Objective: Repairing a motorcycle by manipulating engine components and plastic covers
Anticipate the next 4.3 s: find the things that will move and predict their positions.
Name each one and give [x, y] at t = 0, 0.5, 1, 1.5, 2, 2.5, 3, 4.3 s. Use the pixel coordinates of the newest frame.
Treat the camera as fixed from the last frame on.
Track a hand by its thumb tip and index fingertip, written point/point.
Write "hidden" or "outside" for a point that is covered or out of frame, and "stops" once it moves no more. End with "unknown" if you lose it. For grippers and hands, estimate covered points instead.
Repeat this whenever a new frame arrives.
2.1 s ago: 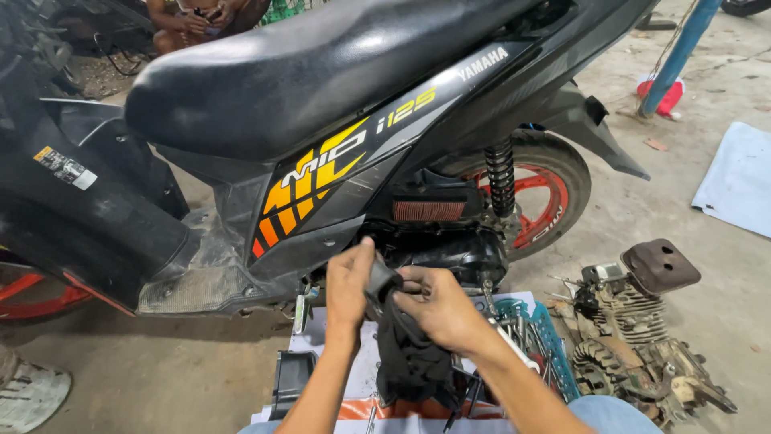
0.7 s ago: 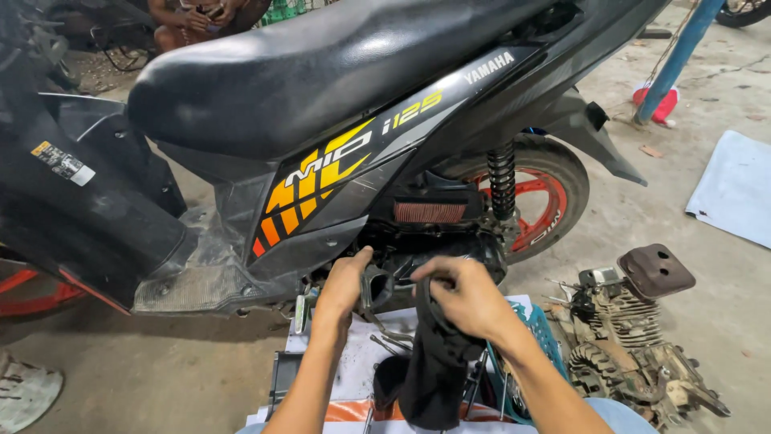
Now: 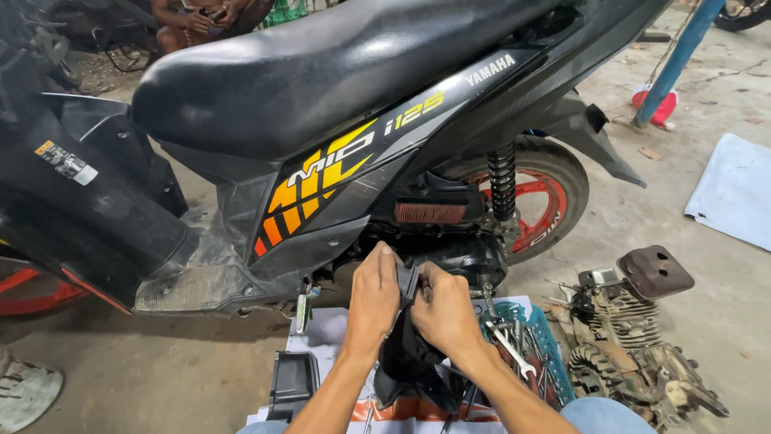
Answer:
dark gray rubber intake duct: [406, 283] [402, 289] [378, 282] [410, 303] [390, 300] [396, 290] [416, 287] [420, 298]
black cloth rag: [413, 356] [419, 360] [429, 348] [420, 360] [427, 361] [431, 355] [415, 357] [416, 360]
left hand: [383, 248]/[399, 272] [391, 254]/[389, 275] [370, 250]/[384, 260] [396, 271]/[401, 288] [384, 260]/[382, 289] [396, 245]/[401, 286] [397, 257]/[401, 277] [411, 271]/[410, 271]
right hand: [421, 287]/[413, 286] [411, 301]/[406, 297] [417, 286]/[418, 283] [420, 301]/[422, 290] [417, 304]/[402, 283] [412, 289]/[403, 268] [415, 293]/[415, 280] [421, 291]/[426, 291]

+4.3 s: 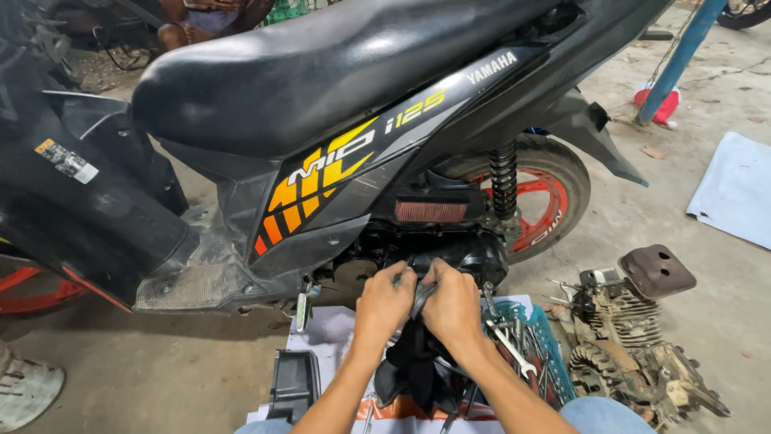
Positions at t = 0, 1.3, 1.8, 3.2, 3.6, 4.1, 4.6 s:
dark gray rubber intake duct: [422, 297] [408, 275] [380, 268] [371, 268] [402, 286] [417, 294] [383, 272]
black cloth rag: [417, 358] [418, 347] [426, 340] [427, 341] [423, 349] [425, 351] [439, 326]
left hand: [413, 270]/[411, 270] [418, 267]/[417, 262] [367, 246]/[380, 261] [352, 245]/[371, 264] [387, 253]/[394, 270] [408, 269]/[413, 275] [368, 245]/[388, 261]
right hand: [422, 289]/[427, 289] [418, 275]/[415, 275] [418, 284]/[421, 277] [432, 286]/[421, 278] [411, 291]/[400, 271] [423, 295]/[420, 288] [434, 278]/[441, 271]

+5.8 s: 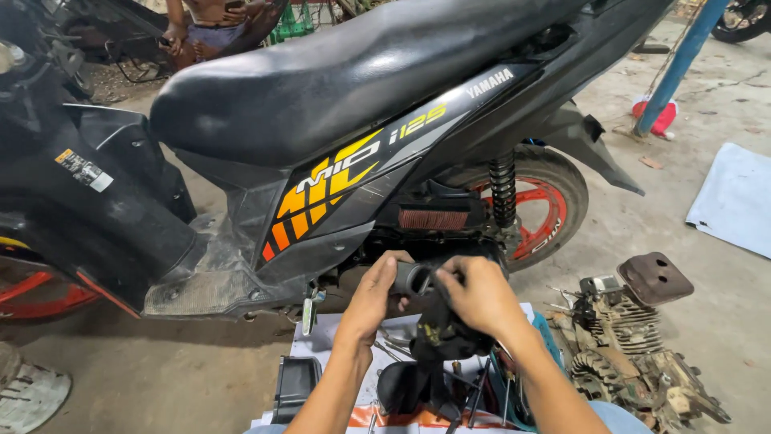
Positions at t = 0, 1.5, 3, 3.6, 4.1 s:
dark gray rubber intake duct: [411, 278] [416, 296] [414, 302] [414, 313] [386, 267]
black cloth rag: [443, 338] [435, 360] [445, 372] [438, 374] [453, 342]
left hand: [391, 262]/[413, 264] [422, 286]/[425, 286] [407, 277]/[419, 285] [416, 291]/[423, 288] [377, 259]/[381, 246]
right hand: [443, 279]/[441, 280] [424, 288]/[430, 280] [421, 304]/[413, 270] [427, 317]/[421, 281] [443, 275]/[431, 272]

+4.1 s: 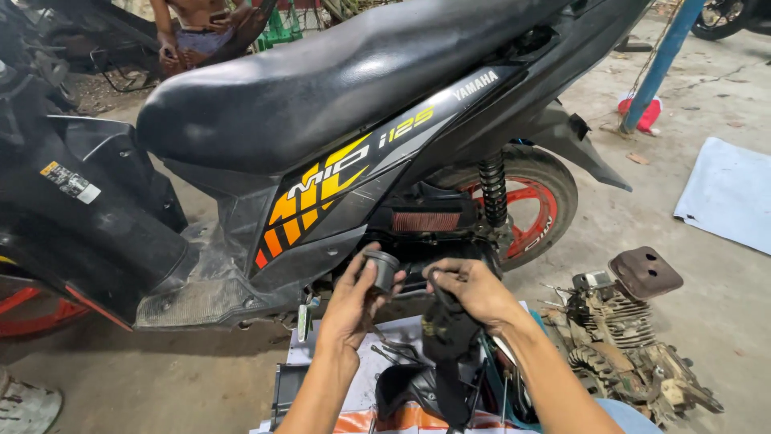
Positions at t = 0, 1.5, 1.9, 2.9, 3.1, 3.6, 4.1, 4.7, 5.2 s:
dark gray rubber intake duct: [382, 270] [394, 297] [406, 301] [383, 281] [387, 283] [391, 291] [410, 302] [376, 285] [406, 300]
black cloth rag: [449, 344] [422, 373] [419, 374] [440, 335] [439, 341] [415, 357] [412, 365] [429, 369] [421, 363]
left hand: [372, 263]/[376, 250] [385, 269]/[398, 285] [402, 281]/[409, 286] [365, 259]/[383, 270] [367, 259]/[389, 270] [379, 269]/[398, 274] [399, 279]/[413, 286] [355, 256]/[382, 268] [400, 273]/[411, 282]
right hand: [438, 277]/[426, 274] [413, 310]/[402, 307] [419, 310]/[419, 305] [435, 281]/[425, 273] [434, 299]/[419, 291] [412, 312]/[400, 289] [409, 297]/[420, 304] [416, 325]/[393, 305] [421, 313]/[411, 277]

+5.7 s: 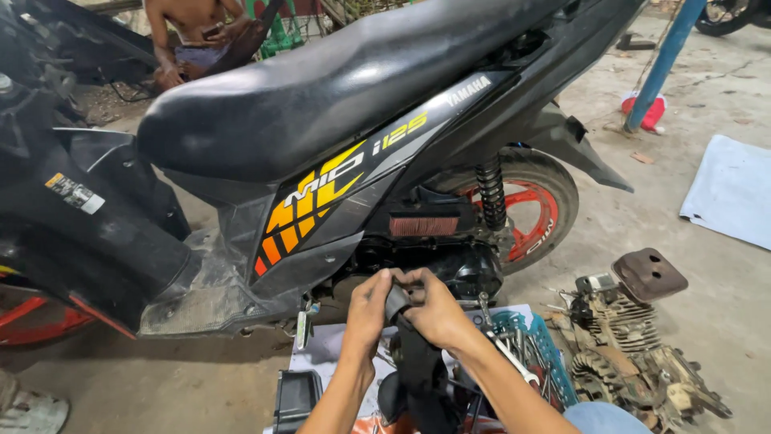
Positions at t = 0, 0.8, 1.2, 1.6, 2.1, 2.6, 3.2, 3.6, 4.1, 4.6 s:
dark gray rubber intake duct: [396, 301] [390, 301] [407, 311] [346, 292] [390, 306] [375, 294] [393, 303] [392, 301] [360, 299] [394, 307]
black cloth rag: [422, 368] [416, 364] [418, 370] [416, 372] [404, 368] [397, 363] [415, 371] [415, 378] [438, 325] [410, 364]
left hand: [386, 275]/[404, 282] [378, 273]/[391, 288] [399, 283]/[404, 298] [323, 259]/[335, 276] [378, 270]/[387, 294] [349, 263]/[369, 283] [375, 267]/[391, 291] [368, 269]/[388, 290] [335, 260]/[351, 285] [375, 268]/[390, 296]
right hand: [409, 316]/[403, 286] [406, 305]/[403, 287] [403, 304]/[423, 306] [399, 325]/[387, 301] [404, 313]/[397, 299] [392, 309]/[386, 289] [403, 311]/[398, 312] [407, 305]/[415, 307] [451, 273]/[434, 261] [415, 320]/[398, 294]

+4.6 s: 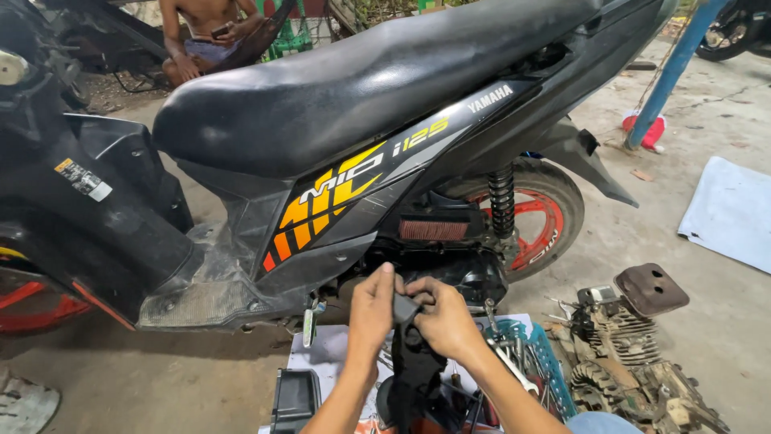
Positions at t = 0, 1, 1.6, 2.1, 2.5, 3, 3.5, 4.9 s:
dark gray rubber intake duct: [404, 307] [398, 281] [411, 288] [413, 289] [404, 283] [398, 283] [401, 285] [399, 277]
black cloth rag: [417, 365] [410, 343] [430, 335] [434, 346] [417, 344] [443, 314] [409, 328] [444, 317]
left hand: [387, 268]/[400, 297] [381, 276]/[399, 274] [412, 291]/[408, 283] [420, 297]/[415, 286] [394, 286]/[392, 276] [382, 277]/[385, 270] [389, 283]/[403, 266] [382, 270]/[393, 267]
right hand: [423, 322]/[407, 296] [414, 309]/[406, 283] [436, 286]/[430, 296] [439, 289]/[433, 293] [426, 304]/[405, 286] [451, 264]/[437, 257] [415, 305]/[407, 285] [457, 267]/[437, 263]

